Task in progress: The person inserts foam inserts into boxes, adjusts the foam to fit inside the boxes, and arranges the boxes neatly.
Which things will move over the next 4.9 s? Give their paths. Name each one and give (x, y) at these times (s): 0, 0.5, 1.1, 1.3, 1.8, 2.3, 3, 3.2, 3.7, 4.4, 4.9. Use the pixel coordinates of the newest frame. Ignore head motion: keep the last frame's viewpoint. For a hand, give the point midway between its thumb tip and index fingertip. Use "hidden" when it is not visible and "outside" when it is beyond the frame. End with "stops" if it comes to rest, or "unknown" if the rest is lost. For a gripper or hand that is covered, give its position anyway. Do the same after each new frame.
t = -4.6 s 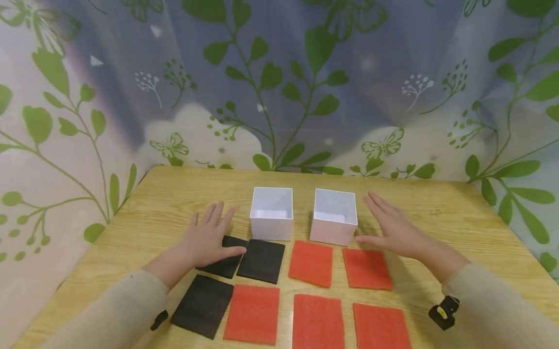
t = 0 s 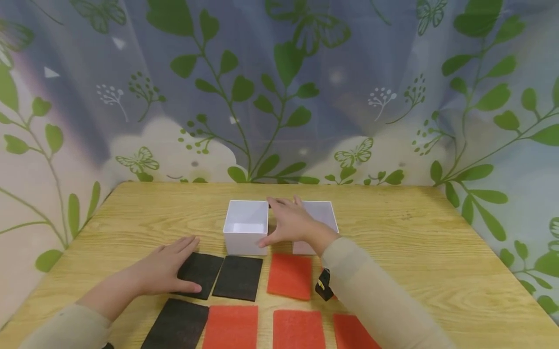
black foam square: (197, 275) (197, 275) (199, 276) (198, 276) (198, 277) (198, 275) (192, 259) (191, 254) (184, 241) (196, 232) (213, 226)

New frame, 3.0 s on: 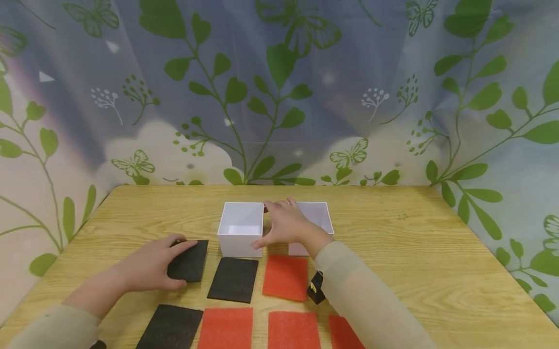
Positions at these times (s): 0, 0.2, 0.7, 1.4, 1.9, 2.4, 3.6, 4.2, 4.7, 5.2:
black foam square: (187, 261) (186, 256) (178, 243) (191, 234) (207, 227) (215, 222) (235, 217) (239, 217) (243, 218) (245, 217)
left hand: (199, 258) (197, 254) (192, 240) (202, 232) (218, 227) (226, 222) (244, 216) (246, 217) (249, 217) (251, 217)

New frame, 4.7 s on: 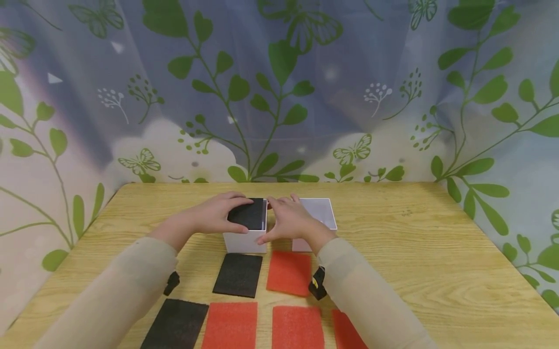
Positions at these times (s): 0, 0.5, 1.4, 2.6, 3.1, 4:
left hand: (253, 214) (255, 214) (256, 214) (254, 216) (246, 221) (245, 222)

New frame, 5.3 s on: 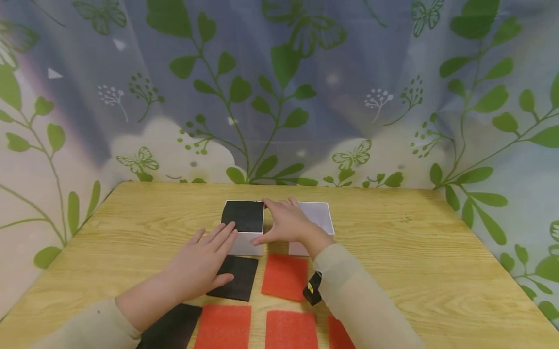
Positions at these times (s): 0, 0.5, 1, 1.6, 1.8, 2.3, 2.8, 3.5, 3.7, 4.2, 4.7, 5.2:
left hand: (238, 252) (239, 251) (239, 232) unknown

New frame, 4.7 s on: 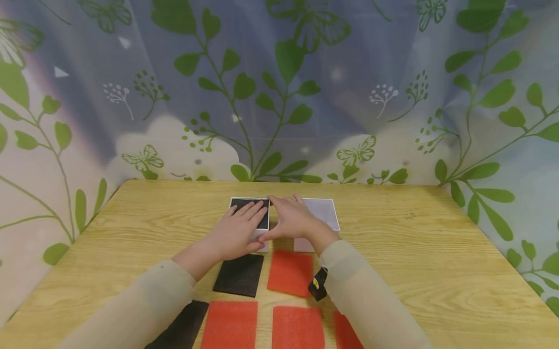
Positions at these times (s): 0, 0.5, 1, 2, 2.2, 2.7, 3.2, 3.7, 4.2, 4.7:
left hand: (267, 224) (266, 224) (264, 228) (248, 230) (242, 231) (241, 232) (259, 237) (269, 235) (246, 232) (248, 229)

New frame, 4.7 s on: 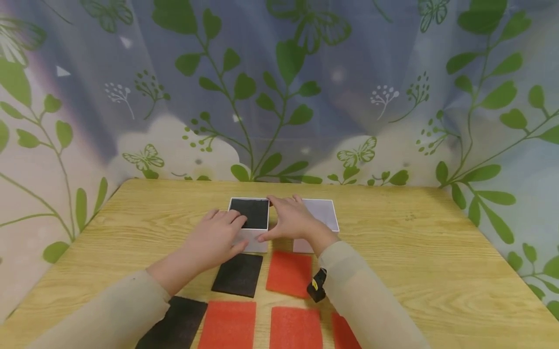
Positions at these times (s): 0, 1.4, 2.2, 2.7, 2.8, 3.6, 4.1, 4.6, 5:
left hand: (248, 229) (262, 222) (265, 223) unknown

